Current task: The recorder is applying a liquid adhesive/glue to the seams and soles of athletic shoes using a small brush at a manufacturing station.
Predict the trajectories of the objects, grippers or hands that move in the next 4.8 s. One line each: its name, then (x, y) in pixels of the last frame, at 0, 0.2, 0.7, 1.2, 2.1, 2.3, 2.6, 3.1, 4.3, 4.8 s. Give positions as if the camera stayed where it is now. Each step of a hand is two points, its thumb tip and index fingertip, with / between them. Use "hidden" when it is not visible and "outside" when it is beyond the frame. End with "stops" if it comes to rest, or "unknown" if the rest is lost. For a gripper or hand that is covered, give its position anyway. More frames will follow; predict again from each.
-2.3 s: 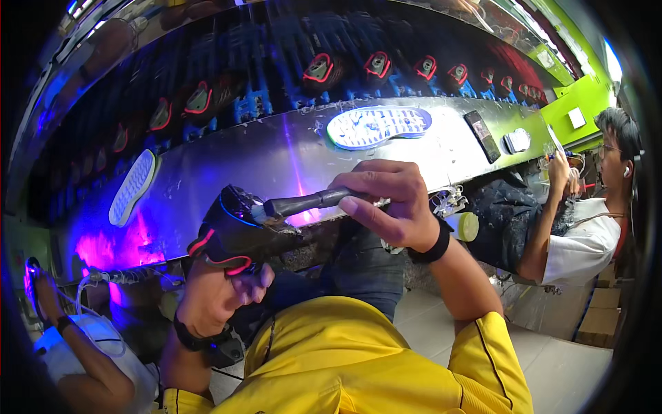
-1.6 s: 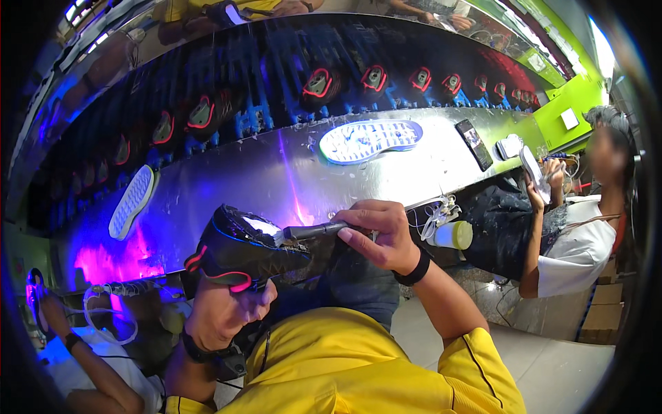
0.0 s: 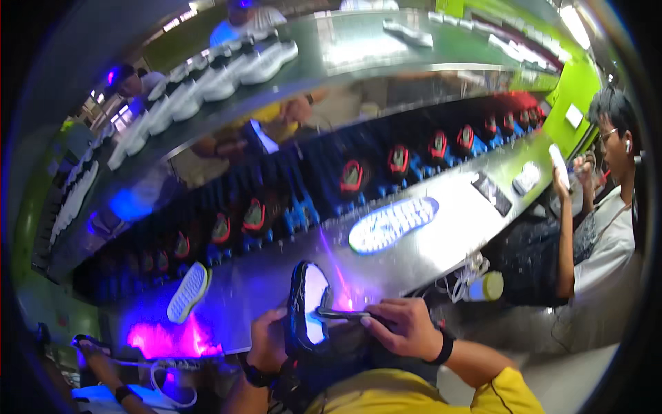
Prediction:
black-handled glue brush: (344, 315) (394, 267) (416, 264) (416, 265) (403, 293) (383, 292) (356, 294) (303, 317) (298, 351) (297, 361)
black shoe upper with red trim: (307, 307) (311, 252) (307, 180) (261, 217) stops
black shoe upper with red trim: (255, 214) (255, 214) (255, 214) (219, 230) (306, 355) (266, 339) (229, 306) (256, 356) stops
left hand: (280, 308)/(300, 290) (299, 256)/(298, 235) (323, 191)/(311, 171) (232, 229)/(224, 209) (310, 367)/(296, 337) (248, 347)/(256, 322) (258, 326)/(224, 294) (275, 365)/(248, 345) (278, 370)/(252, 354) (276, 369)/(249, 351)
right hand: (370, 319)/(371, 309) (402, 282)/(398, 285) (425, 276)/(416, 278) (425, 282)/(416, 279) (413, 311)/(403, 308) (402, 309)/(388, 314) (373, 309)/(360, 315) (318, 326)/(317, 336) (310, 353)/(312, 356) (313, 366)/(317, 365)

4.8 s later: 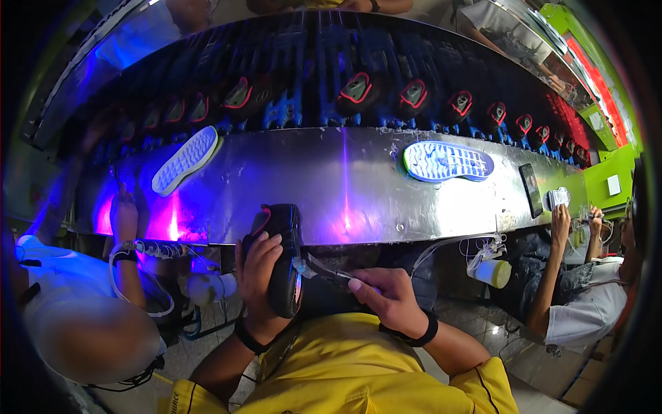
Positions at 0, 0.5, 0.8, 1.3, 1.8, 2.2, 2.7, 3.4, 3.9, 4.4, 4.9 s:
black-handled glue brush: (329, 271) (337, 280) (360, 263) (336, 217) (315, 214) (327, 211) (330, 216) (325, 253) (325, 242) (310, 215) (305, 208)
black shoe upper with red trim: (281, 259) (285, 246) (303, 233) (287, 201) (275, 176) (265, 186) (279, 230) (264, 219) (268, 216) (263, 220) (258, 220)
left hand: (298, 275)/(279, 247) (306, 261)/(285, 222) (311, 249)/(300, 204) (293, 220)/(287, 172) (277, 208)/(268, 155) (274, 212)/(247, 151) (284, 248)/(266, 183) (263, 221)/(253, 167) (252, 192)/(259, 177) (246, 200)/(273, 211) (249, 227)/(275, 235)
right hand: (349, 284)/(348, 282) (356, 296)/(354, 284) (381, 284)/(381, 269) (359, 233)/(357, 216) (332, 228)/(332, 217) (341, 229)/(341, 222) (351, 234)/(353, 224) (349, 265)/(350, 252) (358, 259)/(359, 241) (351, 227)/(348, 205) (338, 217)/(337, 199)

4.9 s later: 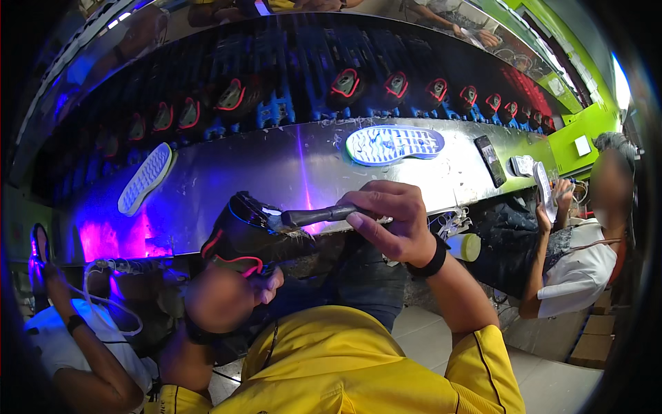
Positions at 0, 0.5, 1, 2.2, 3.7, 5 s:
black-handled glue brush: (316, 216) (321, 215) (331, 203) (370, 189) (331, 209) (264, 250)
black shoe upper with red trim: (253, 236) (253, 239) (275, 189) (228, 105) stops
black shoe upper with red trim: (231, 95) (231, 95) (231, 95) (182, 123) (201, 246) (186, 251)
left hand: (248, 245)/(276, 248) (242, 239)/(272, 251) (254, 180)/(275, 166) (200, 127)/(191, 110) (201, 244)/(215, 217) (234, 266)/(213, 250)
right hand: (354, 221)/(348, 202) (345, 222)/(341, 214) (356, 216)/(354, 210) (382, 205)/(371, 207) (346, 226)/(332, 235) (276, 257)/(275, 258)

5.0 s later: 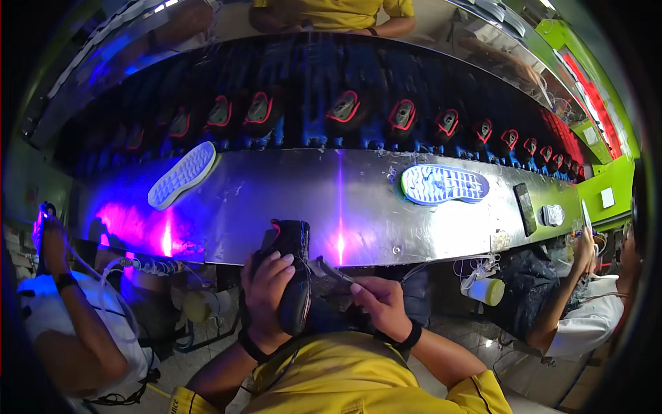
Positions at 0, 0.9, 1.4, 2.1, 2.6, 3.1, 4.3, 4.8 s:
black-handled glue brush: (336, 274) (326, 249) (320, 277) (321, 286) (340, 290) (354, 250) (323, 226) (325, 241)
black shoe upper with red trim: (290, 274) (284, 270) (280, 270) (281, 265) (291, 252) (305, 226) (260, 193) (268, 241)
left hand: (304, 289)/(292, 270) (298, 290)/(284, 274) (290, 287)/(278, 268) (296, 282)/(282, 256) (301, 266)/(291, 227) (299, 246)/(304, 199) (270, 217)/(255, 168) (277, 261)/(268, 204)
right hand: (352, 284)/(346, 283) (344, 261)/(342, 256) (340, 283)/(336, 280) (342, 300)/(341, 291) (358, 304)/(356, 291) (383, 265)/(384, 248) (334, 243)/(336, 237) (342, 255)/(343, 249)

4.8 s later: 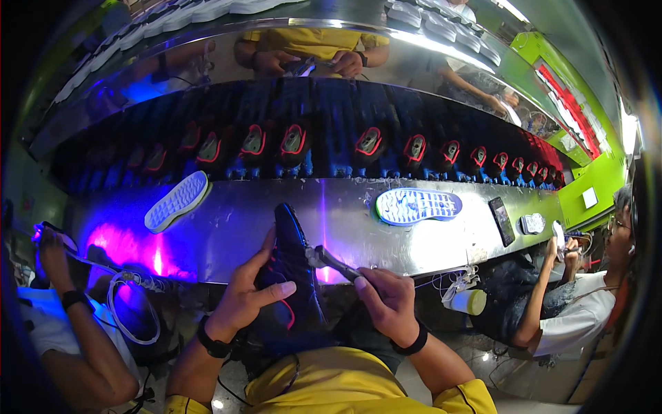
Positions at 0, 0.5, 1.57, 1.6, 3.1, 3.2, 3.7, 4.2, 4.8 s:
black-handled glue brush: (339, 266) (338, 278) (345, 260) (346, 258) (335, 263) (338, 263) (329, 243) (390, 207) (362, 216)
black shoe upper with red trim: (290, 269) (287, 264) (283, 265) (283, 265) (270, 271) (270, 271) (273, 280) (255, 253) (255, 251)
left hand: (296, 288)/(278, 233) (285, 277)/(270, 223) (259, 246)/(281, 251) (259, 246)/(283, 252) (256, 270)/(293, 293) (253, 268)/(290, 290) (244, 262)/(276, 275) (247, 256)/(270, 262) (230, 250)/(265, 255)
right hand: (357, 279)/(356, 273) (363, 292)/(361, 282) (384, 271)/(382, 254) (384, 269)/(382, 253) (363, 270)/(359, 259) (366, 270)/(363, 259) (346, 261)/(348, 258) (392, 230)/(398, 218) (277, 273)/(276, 258)

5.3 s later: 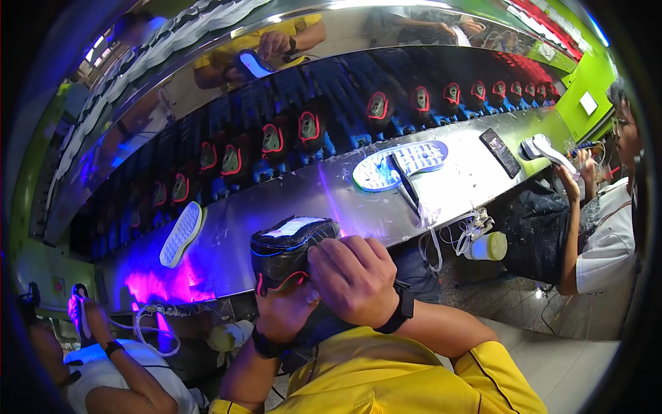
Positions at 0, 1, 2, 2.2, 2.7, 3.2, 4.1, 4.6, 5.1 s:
black shoe upper with red trim: (293, 252) (285, 258) (304, 168) (345, 106) (349, 93) (355, 99) stops
black shoe upper with red trim: (272, 140) (272, 140) (272, 140) (274, 140) (278, 142) (281, 143) (292, 276) (264, 258) (282, 271)
left hand: (316, 289)/(303, 251) (307, 283)/(302, 259) (283, 170)/(290, 151) (344, 110)/(333, 86) (351, 94)/(342, 87) (293, 135)/(285, 124) (285, 299)/(283, 260) (260, 283)/(254, 248) (277, 291)/(273, 254)
right hand: (321, 267)/(316, 252) (303, 280)/(311, 293) (398, 277)/(390, 287) (410, 274)/(407, 279) (411, 268)/(411, 270) (404, 244)/(408, 243) (401, 238)/(402, 234) (398, 234)/(398, 228) (399, 223)/(405, 209)

